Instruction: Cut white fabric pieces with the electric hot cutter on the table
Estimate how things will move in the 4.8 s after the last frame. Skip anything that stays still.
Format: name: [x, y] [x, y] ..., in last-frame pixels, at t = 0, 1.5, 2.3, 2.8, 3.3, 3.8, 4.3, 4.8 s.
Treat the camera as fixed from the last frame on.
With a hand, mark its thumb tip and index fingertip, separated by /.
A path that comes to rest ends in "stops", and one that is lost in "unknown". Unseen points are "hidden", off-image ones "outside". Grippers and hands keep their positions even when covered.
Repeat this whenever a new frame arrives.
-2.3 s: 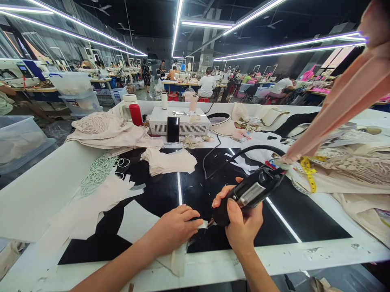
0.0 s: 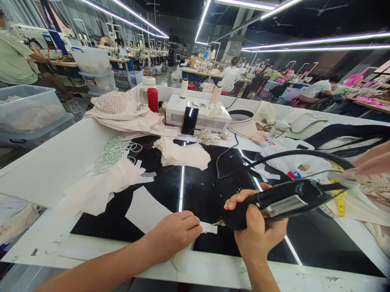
black electric hot cutter: [277, 203] [286, 219] [293, 237] [292, 239] [275, 214] [266, 207] stops
white fabric piece: [165, 221] [163, 221] [168, 213] stops
left hand: [190, 226]/[202, 232] [181, 228]/[197, 228] [181, 224]/[192, 227] [199, 273]/[203, 234] [197, 276]/[202, 234] [197, 276]/[202, 235] [195, 279]/[200, 237] [192, 277]/[197, 238]
right hand: [246, 200]/[261, 187] [249, 216]/[263, 200] [248, 231]/[268, 213] [248, 233]/[266, 213] [240, 211]/[256, 195] [235, 205]/[251, 190] [229, 208]/[246, 194] [230, 206]/[247, 193]

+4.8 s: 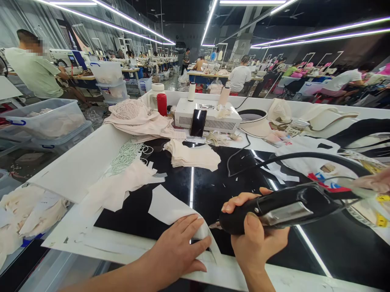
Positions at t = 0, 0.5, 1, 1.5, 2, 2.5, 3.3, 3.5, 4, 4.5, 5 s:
black electric hot cutter: [280, 209] [274, 203] [265, 197] [261, 188] [305, 216] [302, 219] [300, 222] [300, 225] [292, 213] [284, 207] [275, 202]
white fabric piece: [181, 215] [181, 215] [181, 216] [188, 218] [188, 222] [190, 221] [187, 223] stops
left hand: [205, 279]/[209, 239] [206, 278]/[209, 240] [206, 279]/[209, 238] [171, 223]/[189, 226] [195, 241]/[193, 231] [214, 241]/[213, 244] [205, 236]/[213, 236] [204, 238]/[213, 237] [201, 236]/[213, 238] [202, 238]/[215, 238] [204, 241]/[213, 237]
right hand: [242, 205]/[259, 192] [241, 200]/[257, 186] [232, 196]/[248, 184] [231, 190]/[248, 179] [268, 215]/[279, 196] [263, 219]/[273, 201] [258, 220]/[272, 200] [258, 222]/[270, 202] [256, 209]/[268, 193] [250, 203]/[262, 190] [242, 200]/[254, 186]

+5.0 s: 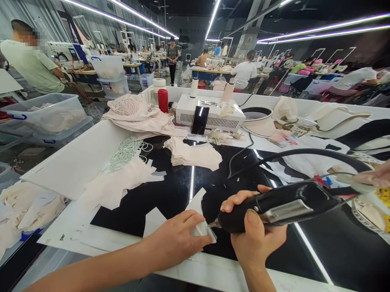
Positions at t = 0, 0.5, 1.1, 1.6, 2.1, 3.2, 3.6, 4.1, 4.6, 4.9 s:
black electric hot cutter: [280, 207] [280, 208] [274, 201] [263, 192] [264, 194] [262, 197] [262, 197] [250, 190] [246, 186] [244, 180]
white fabric piece: [186, 223] [184, 226] [184, 227] [183, 228] [184, 232] [184, 237] [183, 238] [185, 239] [186, 239] [189, 233]
left hand: [202, 242]/[211, 237] [197, 240]/[202, 228] [199, 241]/[203, 228] [199, 244]/[203, 229] [200, 235]/[196, 224] [190, 236]/[193, 222] [187, 233]/[191, 222] [190, 235]/[195, 223] [191, 237]/[195, 223] [191, 238]/[195, 224]
right hand: [244, 203]/[258, 189] [243, 206]/[257, 190] [240, 199]/[253, 185] [234, 192]/[248, 179] [230, 194]/[245, 180] [228, 198]/[242, 182] [228, 197]/[241, 182] [221, 189]/[235, 176] [217, 184]/[232, 172] [214, 180]/[228, 170]

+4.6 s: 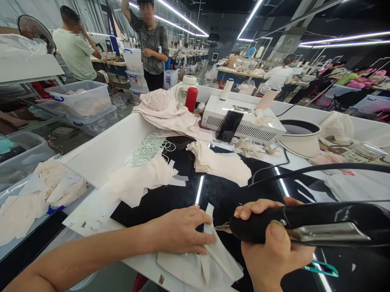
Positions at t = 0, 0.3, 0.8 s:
black electric hot cutter: [311, 225] [309, 217] [318, 208]
white fabric piece: [202, 255] [206, 249] [204, 235]
left hand: [209, 255]/[214, 240] [209, 256]/[213, 240] [206, 232]/[211, 225]
right hand: [264, 211]/[284, 200] [262, 205]/[279, 196] [287, 208]/[294, 193]

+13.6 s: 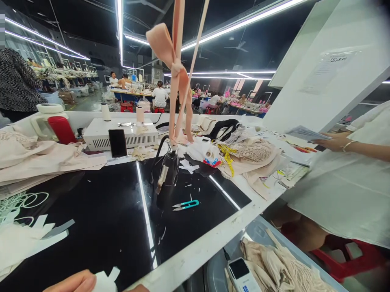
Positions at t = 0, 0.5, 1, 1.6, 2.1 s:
black electric hot cutter: [167, 177] [167, 177] [167, 177] [167, 177] [194, 173]
white fabric piece: hidden [119, 288] [90, 242] [90, 278] [110, 279]

